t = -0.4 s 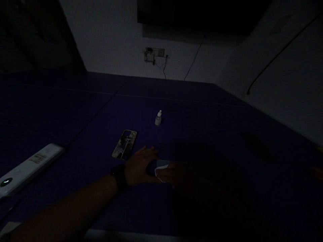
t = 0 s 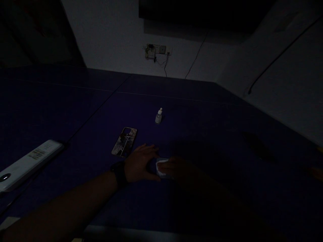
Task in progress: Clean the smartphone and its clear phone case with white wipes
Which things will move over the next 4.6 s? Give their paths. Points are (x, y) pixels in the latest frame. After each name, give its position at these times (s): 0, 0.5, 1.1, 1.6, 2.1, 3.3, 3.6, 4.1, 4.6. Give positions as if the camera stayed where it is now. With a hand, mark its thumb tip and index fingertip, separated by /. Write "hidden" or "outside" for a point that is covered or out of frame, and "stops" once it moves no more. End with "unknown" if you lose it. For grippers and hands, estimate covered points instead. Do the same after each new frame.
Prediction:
white wipe: (161, 167) (171, 172) (192, 175) (162, 175) (198, 175) (188, 175) (176, 174) (166, 175) (184, 173)
right hand: (168, 174)/(156, 174) (176, 177)/(165, 178) (199, 182)/(186, 182) (169, 183)/(157, 180) (208, 184)/(192, 179) (196, 184)/(181, 179) (185, 183)/(171, 179) (176, 186)/(162, 180) (178, 186)/(172, 177)

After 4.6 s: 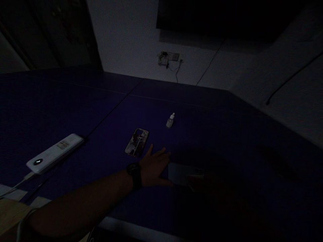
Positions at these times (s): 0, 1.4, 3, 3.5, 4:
white wipe: (194, 180) (176, 179) (195, 167) (196, 175) (197, 183)
right hand: (187, 192)/(182, 182) (183, 183)/(169, 179) (201, 175)/(187, 170) unknown

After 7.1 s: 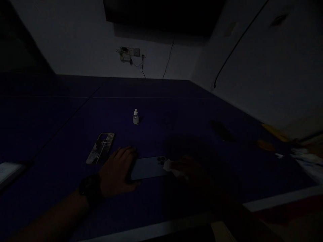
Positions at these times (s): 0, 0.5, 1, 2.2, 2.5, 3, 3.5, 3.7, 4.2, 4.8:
white wipe: (173, 168) (167, 158) (170, 159) (159, 162) (162, 162) (166, 160) (173, 159) (174, 163) (198, 157) (190, 153)
left hand: (140, 184)/(140, 157) (153, 181)/(155, 158) stops
right hand: (179, 174)/(170, 169) (167, 161)/(159, 158) (168, 162)/(160, 159) (166, 165)/(160, 164) (166, 165)/(163, 168) (170, 166)/(164, 160) (175, 150)/(170, 146) (173, 153)/(176, 155) (197, 155)/(200, 153) (189, 147)/(192, 153)

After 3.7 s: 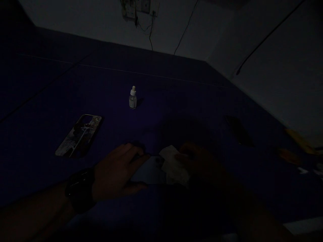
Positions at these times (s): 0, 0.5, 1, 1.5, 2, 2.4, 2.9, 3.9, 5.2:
white wipe: (175, 165) (214, 170) (202, 161) (190, 163) (163, 174) (166, 174) (168, 174) (163, 169) (160, 154)
right hand: (176, 154)/(179, 156) (215, 168)/(216, 163) (203, 154)/(205, 161) (183, 171)/(186, 170) (172, 180)/(160, 175) (178, 181)/(162, 174) (180, 181)/(163, 174) (168, 176)/(157, 172) (166, 157)/(157, 160)

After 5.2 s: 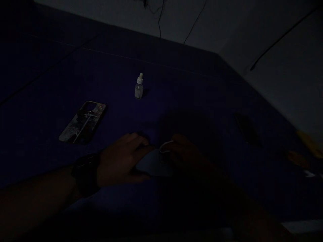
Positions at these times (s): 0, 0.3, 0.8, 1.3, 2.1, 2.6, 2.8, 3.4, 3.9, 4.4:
white wipe: (165, 147) (170, 147) (168, 147) (177, 158) (178, 163) (172, 166) (175, 165) (178, 154) (178, 156) (177, 162)
right hand: (171, 150)/(161, 153) (174, 151)/(164, 153) (174, 151)/(163, 152) (183, 163)/(170, 161) (177, 169)/(172, 170) (177, 170)/(165, 168) (175, 171)/(166, 170) (182, 159)/(172, 156) (181, 162)/(171, 159) (181, 167)/(172, 165)

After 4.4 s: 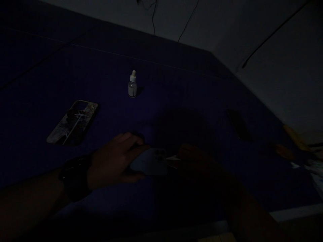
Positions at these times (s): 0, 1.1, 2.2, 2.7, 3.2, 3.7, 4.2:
white wipe: (172, 160) (158, 150) (162, 147) (172, 155) (173, 156) (160, 162) (160, 160)
right hand: (175, 165)/(167, 164) (160, 156)/(157, 159) (169, 154)/(158, 152) (176, 161)/(165, 158) (176, 163)/(168, 162) (167, 171)/(156, 167) (163, 166)/(154, 164)

